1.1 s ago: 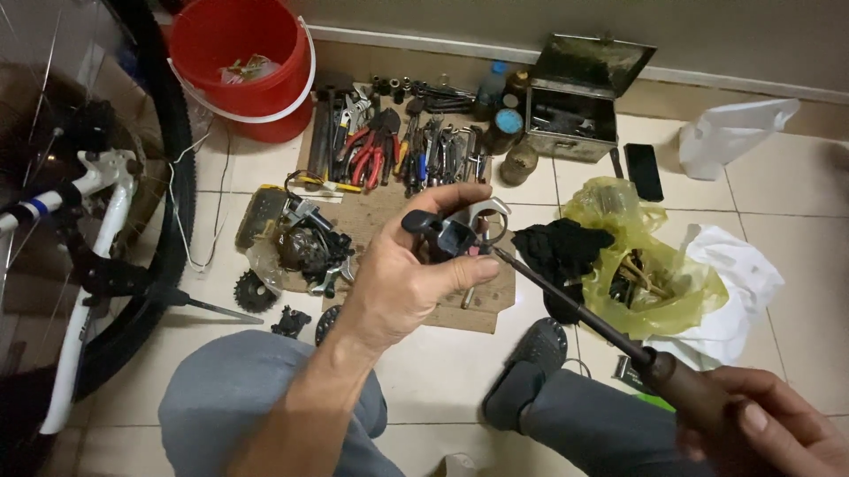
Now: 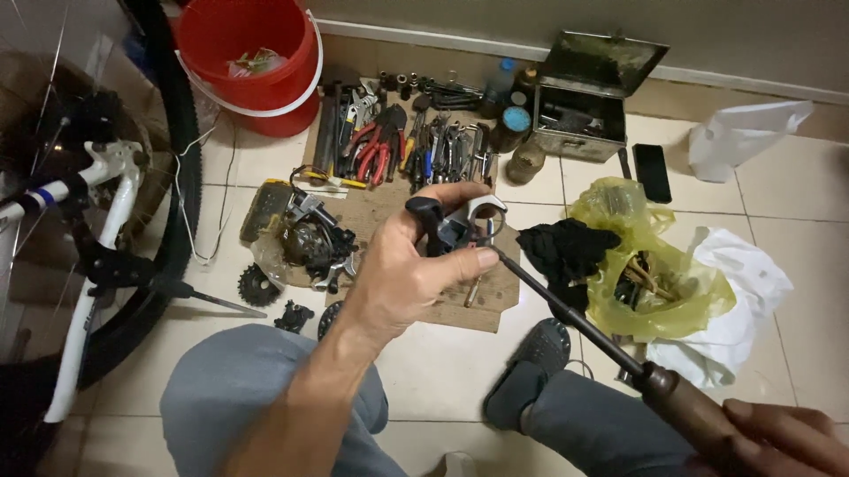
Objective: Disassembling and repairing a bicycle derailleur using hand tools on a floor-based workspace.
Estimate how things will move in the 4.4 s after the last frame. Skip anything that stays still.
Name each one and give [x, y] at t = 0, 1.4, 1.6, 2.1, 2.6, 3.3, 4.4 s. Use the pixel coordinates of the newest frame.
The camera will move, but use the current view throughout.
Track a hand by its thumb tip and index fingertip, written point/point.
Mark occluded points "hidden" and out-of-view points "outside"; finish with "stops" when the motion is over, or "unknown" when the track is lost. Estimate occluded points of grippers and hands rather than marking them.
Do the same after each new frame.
black bicycle shifter with silver clamp ring: [456, 227] [455, 235] [458, 238] [465, 238] [473, 251] stops
long screwdriver with brown wooden handle: [639, 374] [616, 377] [615, 373] [608, 339] [614, 318] [615, 307] [631, 311]
left hand: [490, 255]/[488, 195] [474, 223]/[494, 208] [475, 226]/[494, 216] [477, 234]/[501, 209] [494, 290]/[504, 209] [500, 278]/[506, 209] [505, 278]/[509, 211]
right hand: [689, 456]/[728, 424] [663, 441]/[631, 399] [646, 417]/[637, 362] [612, 379]/[596, 308] [600, 336]/[606, 322] [588, 317]/[595, 310] [579, 304]/[579, 280]

